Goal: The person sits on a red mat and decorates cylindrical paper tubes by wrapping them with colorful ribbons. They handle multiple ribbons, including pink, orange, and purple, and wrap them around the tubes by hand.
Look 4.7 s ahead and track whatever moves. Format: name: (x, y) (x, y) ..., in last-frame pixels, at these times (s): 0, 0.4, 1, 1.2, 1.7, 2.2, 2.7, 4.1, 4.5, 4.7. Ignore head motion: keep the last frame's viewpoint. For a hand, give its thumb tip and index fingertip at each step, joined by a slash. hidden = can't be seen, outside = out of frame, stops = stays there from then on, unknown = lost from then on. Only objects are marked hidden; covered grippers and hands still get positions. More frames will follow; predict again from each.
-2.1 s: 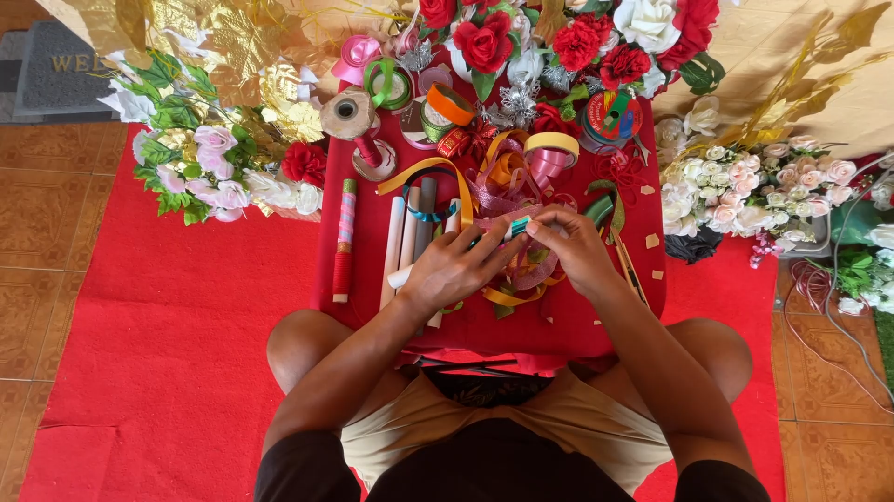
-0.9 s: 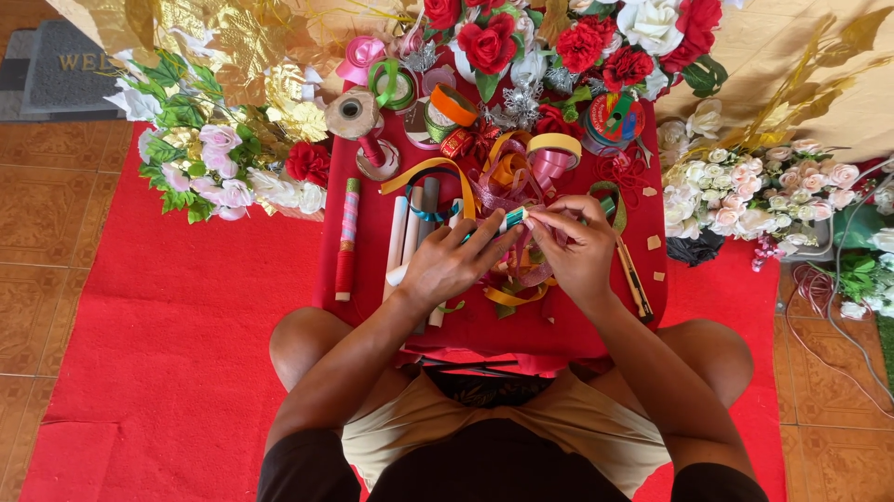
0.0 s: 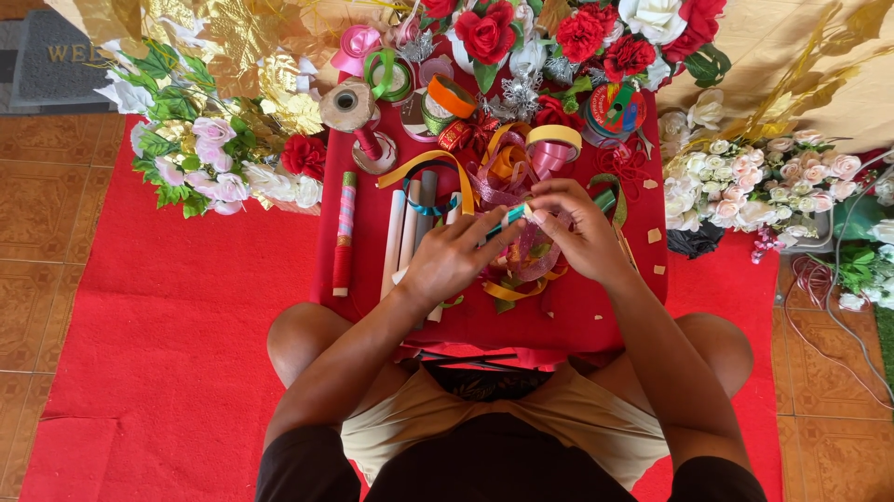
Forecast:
white tube wrapped with teal ribbon: (468, 243) (461, 245) (467, 276) (474, 308) (510, 342) (498, 331) (510, 321) stops
pink glitter ribbon: (531, 244) (518, 211) (516, 219) (512, 236) (540, 276) (528, 273) (530, 277) (516, 273) stops
left hand: (491, 237)/(519, 224) (489, 230)/(507, 203) (486, 242)/(480, 196) (483, 276)/(475, 228) (515, 320)/(517, 269) (514, 314)/(507, 262) (505, 303)/(514, 278) (510, 310)/(510, 279) (505, 306)/(508, 281) (520, 320)/(513, 283)
right hand: (537, 217)/(531, 205) (518, 232)/(517, 235) (535, 242)/(529, 244) (536, 264)/(531, 270) (555, 287)/(549, 293) (539, 282)/(536, 288) (536, 283)/(534, 289) (522, 286)/(523, 289) stops

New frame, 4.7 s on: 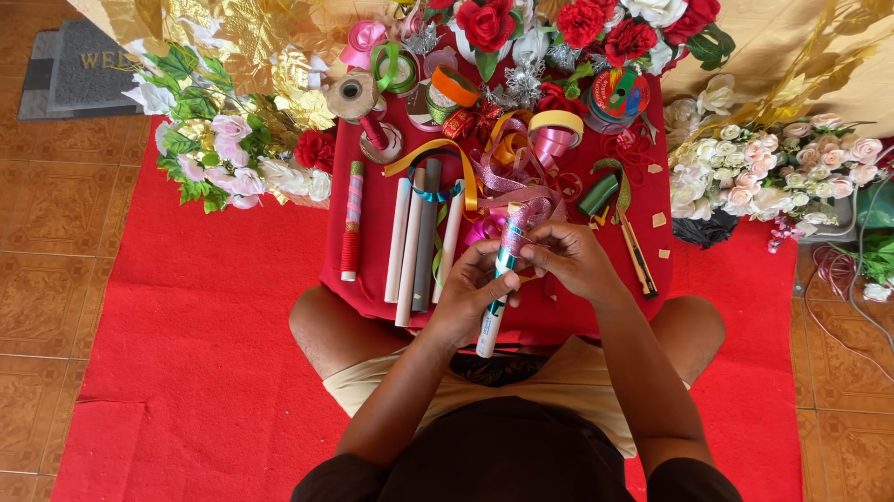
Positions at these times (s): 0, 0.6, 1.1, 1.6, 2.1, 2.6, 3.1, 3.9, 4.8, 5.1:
white tube wrapped with teal ribbon: (500, 279) (504, 274) (506, 270) (505, 272) (501, 269) (503, 266) (503, 261) (499, 253) (478, 268) (484, 264)
pink glitter ribbon: (515, 236) (514, 233) (514, 234) (513, 239) (509, 237) (509, 236) (511, 228) (506, 225) (481, 244) (487, 240)
left hand: (514, 276)/(509, 244) (509, 269)/(508, 241) (502, 262)/(510, 242) (509, 268)/(513, 245) (510, 271)/(508, 243) (510, 275)/(505, 244) (500, 262)/(508, 248) (509, 274)/(502, 245) (486, 288)/(484, 264) (480, 284)/(483, 264)
right hand: (519, 250)/(521, 251) (521, 251)/(521, 251) (520, 252)/(520, 252) (520, 255)/(520, 254) (519, 257)/(519, 256) (518, 259)/(518, 258) (516, 256)/(516, 255) (510, 256)/(512, 256) (491, 276)/(493, 276) (492, 275)/(496, 275)

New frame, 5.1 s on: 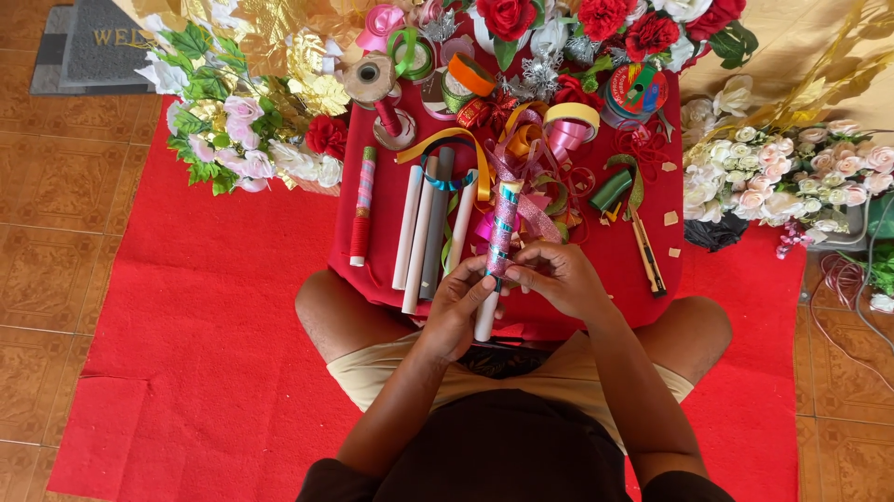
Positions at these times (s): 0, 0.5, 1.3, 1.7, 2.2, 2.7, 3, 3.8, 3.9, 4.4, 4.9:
white tube wrapped with teal ribbon: (497, 261) (497, 255) (499, 249) (501, 246) (501, 245) (502, 242) (502, 240) (503, 233) (504, 232) (506, 228) (512, 226)
pink glitter ribbon: (501, 237) (502, 235) (503, 227) (504, 227) (504, 228) (504, 228) (504, 229) (505, 223) (506, 222) (508, 219) (513, 219)

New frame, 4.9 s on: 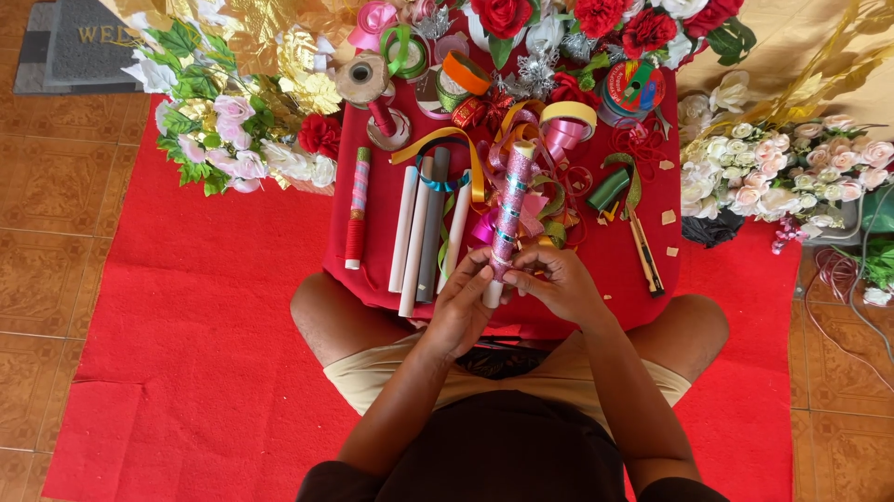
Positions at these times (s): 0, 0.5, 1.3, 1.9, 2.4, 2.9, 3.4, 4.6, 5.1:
white tube wrapped with teal ribbon: (507, 224) (503, 224) (563, 241) (601, 239) (579, 243) (520, 231) (488, 232) (476, 248) (474, 263)
pink glitter ribbon: (508, 218) (504, 218) (571, 239) (587, 244) (595, 233) (526, 227) (507, 253) (573, 276) (620, 249)
left hand: (488, 270)/(496, 251) (491, 281)/(487, 255) (518, 278)/(517, 248) (484, 320)/(494, 307) (521, 302)/(526, 278) (494, 297)/(496, 270) (488, 286)/(482, 244) (474, 277)/(480, 261) (463, 281)/(474, 256)
right hand: (504, 277)/(508, 276) (503, 278)/(509, 276) (536, 260)/(540, 237) (573, 253)/(573, 229) (551, 267)/(550, 242) (515, 288)/(512, 258) (531, 296)/(536, 300) (664, 315)/(654, 310) (765, 276)/(762, 268)

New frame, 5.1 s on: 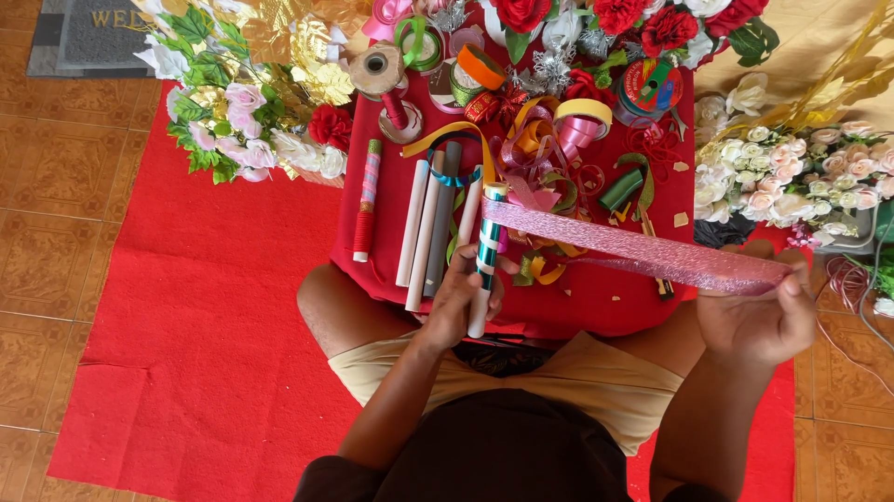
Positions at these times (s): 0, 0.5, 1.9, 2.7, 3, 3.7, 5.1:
white tube wrapped with teal ribbon: (486, 259) (501, 261) (499, 264) (356, 245) (373, 246) (402, 234) (384, 237)
pink glitter ribbon: (636, 251) (571, 244) (580, 288) (593, 250) (588, 260) (593, 274) (569, 206)
left hand: (475, 277)/(485, 253) (509, 283)/(495, 246) (490, 268)/(494, 254) (365, 256)/(353, 238) (378, 257)/(365, 238) (408, 250)/(397, 230) (391, 254)/(378, 232)
right hand: (786, 283)/(783, 275) (614, 247)/(628, 218) (577, 262)/(572, 269) (589, 265)/(591, 263) (587, 253)/(589, 254) (599, 272)/(599, 275) (585, 180)/(586, 181)

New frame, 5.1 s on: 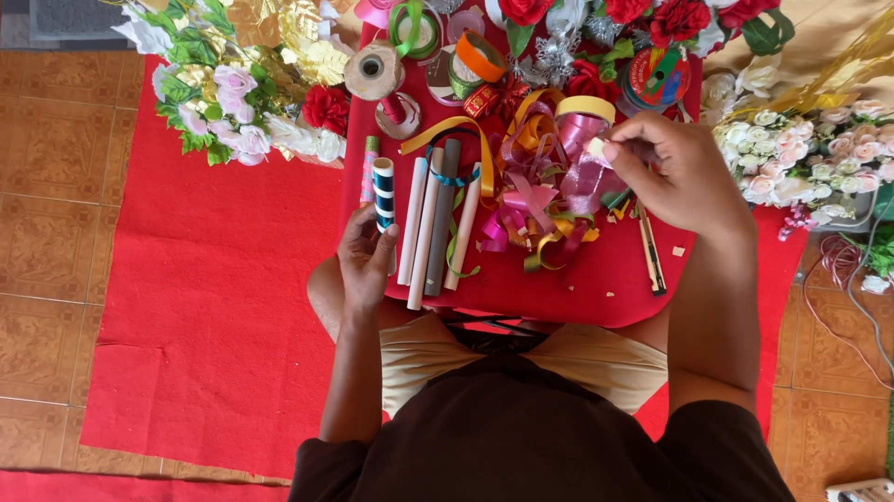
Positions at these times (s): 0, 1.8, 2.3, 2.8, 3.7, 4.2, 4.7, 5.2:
white tube wrapped with teal ribbon: (386, 212) (483, 234) (548, 281) (504, 248) (418, 228) (415, 224) (463, 237) (481, 235)
pink glitter ribbon: (588, 181) hidden (794, 175) (822, 94) (505, 55) (488, 122) stops
left hand: (393, 231)/(378, 207) (484, 240)/(488, 218) (539, 294)/(556, 272) (504, 264)/(512, 239) (420, 244)/(421, 219) (416, 232)/(417, 210) (465, 241)/(466, 225) (486, 232)/(490, 221)

